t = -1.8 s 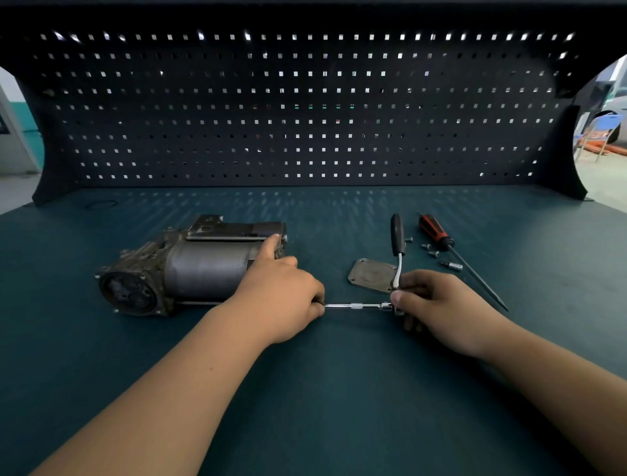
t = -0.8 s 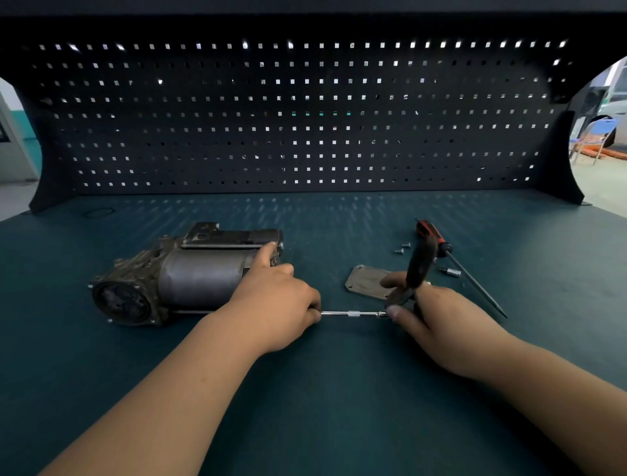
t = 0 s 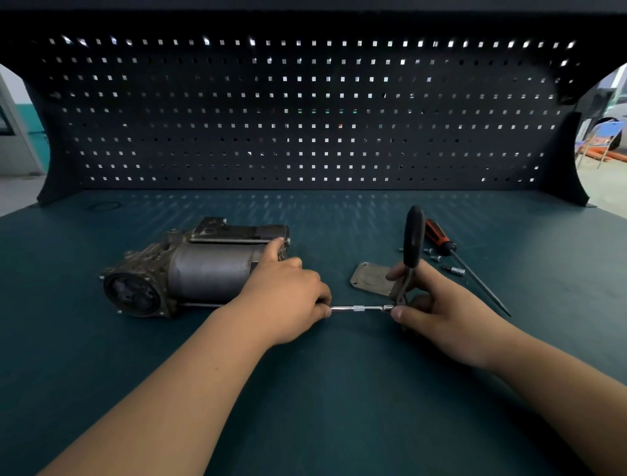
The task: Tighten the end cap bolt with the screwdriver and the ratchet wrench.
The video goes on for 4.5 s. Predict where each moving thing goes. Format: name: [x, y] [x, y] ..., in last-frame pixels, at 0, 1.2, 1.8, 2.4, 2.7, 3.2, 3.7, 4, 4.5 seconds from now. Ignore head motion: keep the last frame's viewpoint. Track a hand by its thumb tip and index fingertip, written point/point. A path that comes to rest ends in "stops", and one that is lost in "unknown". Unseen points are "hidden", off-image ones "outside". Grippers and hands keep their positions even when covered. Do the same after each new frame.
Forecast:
black-handled ratchet wrench with extension and socket: [407, 278] [416, 332] [409, 281] [408, 305] [411, 284] [410, 281] [414, 320] [412, 283] [400, 276]
right hand: [389, 311]/[385, 281] [391, 332]/[384, 323] [387, 311]/[387, 296] [395, 324]/[389, 313] [394, 303]/[395, 291] [395, 301]/[402, 290] [397, 333]/[396, 319] [396, 292]/[401, 288] [387, 280]/[391, 285]

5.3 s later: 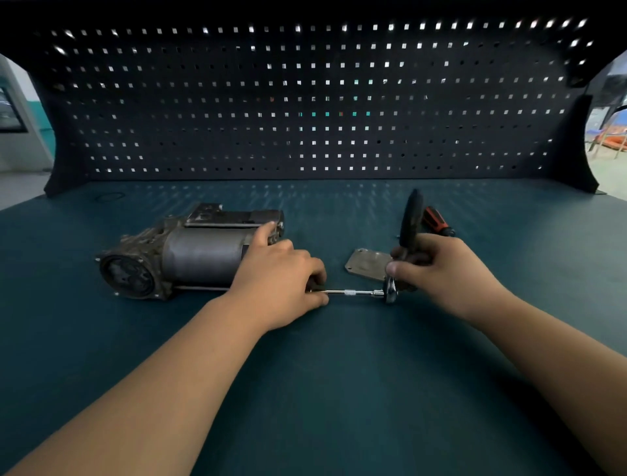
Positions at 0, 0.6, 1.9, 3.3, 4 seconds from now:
black-handled ratchet wrench with extension and socket: [402, 258] [402, 268] [403, 284] [403, 285] [391, 260]
right hand: [385, 267]/[390, 261] [385, 279]/[389, 273] [378, 299]/[386, 292] [377, 302]/[385, 286] [379, 271]/[390, 296]

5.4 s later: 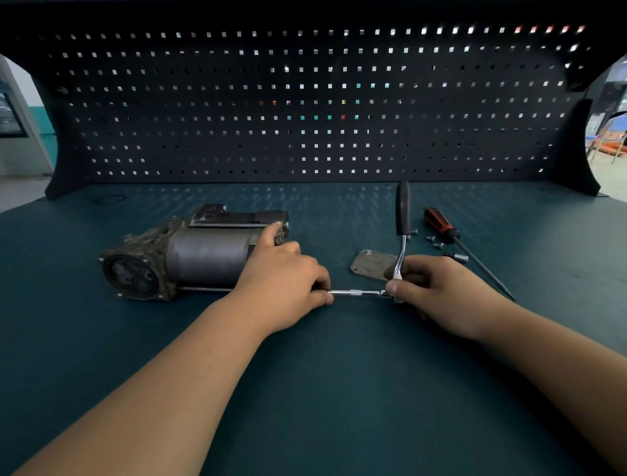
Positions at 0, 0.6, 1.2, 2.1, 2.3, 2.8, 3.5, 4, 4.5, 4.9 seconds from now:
black-handled ratchet wrench with extension and socket: [401, 259] [405, 265] [400, 258] [406, 287] [408, 279] [405, 265] [415, 281] [405, 261] [411, 288] [406, 258]
left hand: [340, 287]/[328, 279] [338, 288]/[323, 282] [321, 284]/[307, 276] [322, 283]/[312, 281] [324, 284]/[312, 281] [330, 286]/[321, 282] [331, 285]/[319, 282] [337, 287]/[323, 284] stops
right hand: [385, 282]/[388, 290] [383, 294]/[395, 284] [384, 283]/[390, 281] [396, 304]/[392, 286] [392, 293]/[392, 291] [388, 281]/[394, 270] [397, 294]/[400, 291] [391, 261]/[400, 279] [396, 308]/[391, 289] [394, 255]/[396, 274]

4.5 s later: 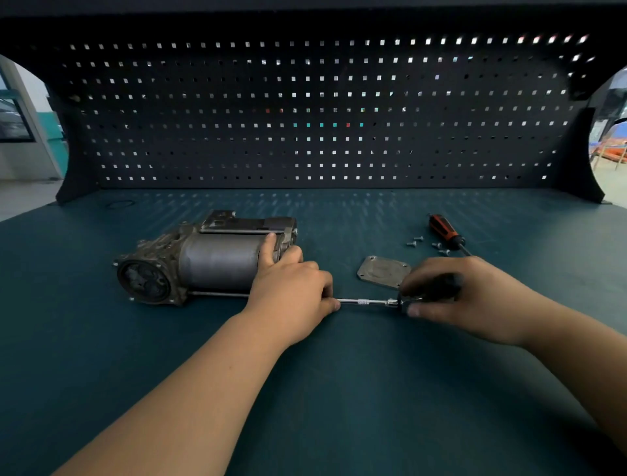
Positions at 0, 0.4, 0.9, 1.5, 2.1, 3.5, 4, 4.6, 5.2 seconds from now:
black-handled ratchet wrench with extension and socket: [418, 294] [413, 265] [409, 266] [403, 272] [408, 288] [406, 270] stops
left hand: [345, 292]/[328, 288] [345, 291]/[329, 288] [344, 294]/[332, 288] [392, 293]/[380, 282] [390, 292]/[380, 289] [394, 298]/[377, 290] [392, 296]/[379, 295] [396, 298]/[380, 293] [391, 295]/[380, 291]
right hand: [404, 313]/[399, 295] [401, 262]/[403, 281] [392, 293]/[391, 269] [394, 277]/[397, 299] [397, 308]/[398, 292] [394, 284]/[399, 299] [392, 287]/[395, 295] [393, 282]/[402, 300] [392, 287]/[395, 290]

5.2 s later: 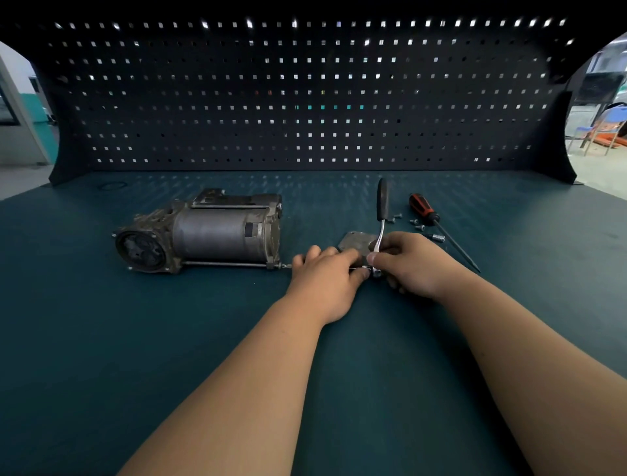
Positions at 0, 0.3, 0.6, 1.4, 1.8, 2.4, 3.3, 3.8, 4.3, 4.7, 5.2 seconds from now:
black-handled ratchet wrench with extension and socket: [379, 240] [386, 255] [390, 249] [384, 238] [389, 252] [381, 239] [387, 242] [382, 239] [387, 249] [388, 242] [382, 237]
right hand: [366, 255]/[368, 258] [364, 272]/[366, 262] [370, 265]/[368, 253] [371, 250]/[374, 252] [374, 263]/[375, 260] [372, 239]/[380, 262] [377, 249]/[381, 253] [373, 239]/[376, 260] [374, 256]/[385, 262] [379, 246]/[387, 260] [371, 237]/[376, 262]

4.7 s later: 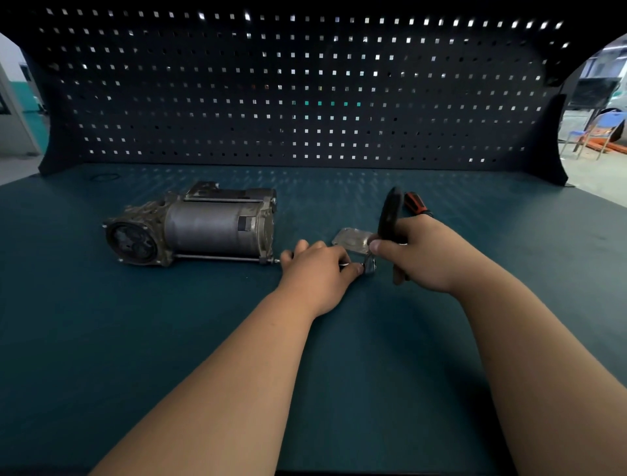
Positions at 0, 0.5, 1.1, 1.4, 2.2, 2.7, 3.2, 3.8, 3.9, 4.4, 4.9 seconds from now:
black-handled ratchet wrench with extension and socket: [381, 238] [375, 233] [378, 253] [382, 240] [374, 232] [382, 248] [375, 237] [380, 258] [380, 262] [378, 235] [375, 235]
right hand: [372, 242]/[380, 256] [365, 233]/[369, 259] [366, 262]/[366, 264] [372, 247]/[371, 250] [368, 234]/[376, 253] [372, 256]/[373, 258] [364, 235]/[369, 257] [368, 271]/[373, 264] [370, 276]/[374, 266] [369, 238]/[374, 252] [365, 236]/[369, 258]

